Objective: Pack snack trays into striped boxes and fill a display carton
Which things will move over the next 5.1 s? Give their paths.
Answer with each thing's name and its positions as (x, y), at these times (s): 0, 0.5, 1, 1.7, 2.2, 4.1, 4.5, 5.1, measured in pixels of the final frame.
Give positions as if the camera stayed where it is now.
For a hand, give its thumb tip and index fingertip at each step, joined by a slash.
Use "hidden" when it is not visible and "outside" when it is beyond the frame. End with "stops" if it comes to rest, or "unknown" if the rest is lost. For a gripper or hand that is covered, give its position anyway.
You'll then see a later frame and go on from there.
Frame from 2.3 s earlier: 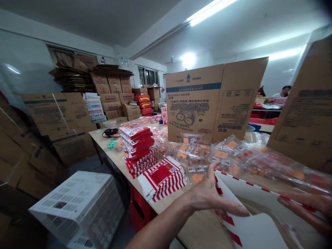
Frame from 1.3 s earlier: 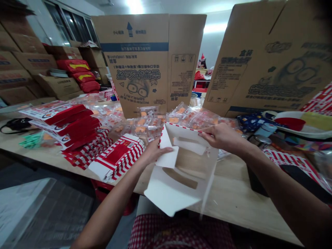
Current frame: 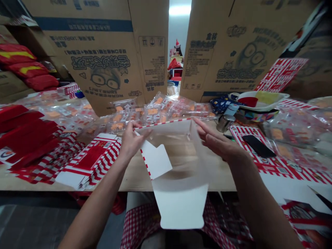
red and white striped box: (174, 163) (181, 152) (176, 135) (192, 123) (162, 150) (158, 152) (158, 155) (158, 163)
right hand: (206, 137)/(195, 121) (245, 168)/(229, 127) (213, 127)/(193, 121) (220, 118)/(207, 106) (166, 157)/(155, 142) (166, 143)/(166, 140) (171, 148)/(170, 143) (174, 155)/(172, 139)

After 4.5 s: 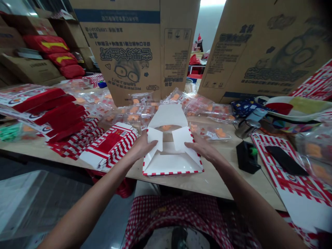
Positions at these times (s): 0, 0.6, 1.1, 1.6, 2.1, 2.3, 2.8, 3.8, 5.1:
red and white striped box: (171, 149) (172, 156) (171, 156) (171, 157) (172, 158) (171, 167) (177, 174) (176, 187) (198, 127)
left hand: (157, 141)/(153, 131) (165, 154)/(163, 155) (176, 158)/(168, 161) (173, 164)/(172, 159) (147, 130)/(144, 123) (159, 136)/(157, 121) (152, 150)/(163, 150) (152, 152)/(150, 150) (164, 161)/(167, 162)
right hand: (186, 144)/(184, 139) (189, 151)/(188, 135) (186, 155)/(181, 145) (187, 150)/(181, 141) (196, 139)/(200, 122) (191, 130)/(188, 111) (193, 147)/(177, 145) (189, 155)/(185, 139) (227, 173)/(215, 162)

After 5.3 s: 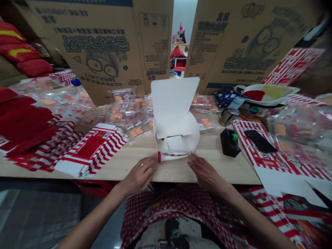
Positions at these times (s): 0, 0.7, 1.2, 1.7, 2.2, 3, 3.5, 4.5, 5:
red and white striped box: (175, 131) (179, 133) (177, 142) (179, 145) (182, 140) (186, 140) (183, 145) (175, 147) (172, 141)
left hand: (151, 172)/(157, 170) (164, 138)/(165, 138) (167, 159)/(173, 155) unknown
right hand: (200, 171)/(188, 163) (190, 165)/(181, 164) (182, 187)/(176, 187) (182, 188)/(173, 189) (199, 144)/(195, 149) unknown

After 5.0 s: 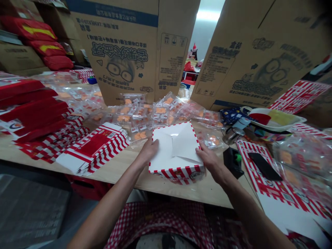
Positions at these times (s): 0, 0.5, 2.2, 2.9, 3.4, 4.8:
red and white striped box: (176, 152) (169, 143) (167, 142) (167, 146) (180, 155) (201, 164)
right hand: (197, 149)/(196, 134) (189, 184)/(177, 180) (165, 160)/(157, 161) (183, 153)/(178, 152) (201, 141)/(199, 141) (221, 148)/(210, 134)

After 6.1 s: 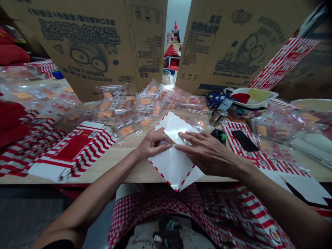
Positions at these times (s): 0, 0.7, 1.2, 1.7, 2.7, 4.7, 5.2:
red and white striped box: (175, 152) (177, 151) (178, 153) (172, 153) (176, 152) (164, 175) (166, 184)
left hand: (173, 146)/(171, 148) (175, 148)/(173, 146) (176, 148)/(171, 146) (174, 145)/(172, 144) (180, 157)/(175, 155) (137, 138)/(155, 144) unknown
right hand: (191, 153)/(176, 145) (175, 137)/(172, 122) (183, 132)/(177, 126) (185, 146)/(178, 120) (186, 136)/(182, 123) (181, 142)/(172, 125) (160, 180)/(151, 160)

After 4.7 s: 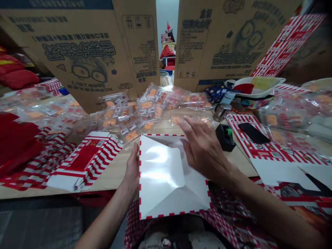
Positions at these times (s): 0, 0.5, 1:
red and white striped box: (171, 176) (173, 185) (172, 181)
right hand: (184, 142)/(172, 126) (167, 182)/(157, 163) (188, 147)/(178, 132)

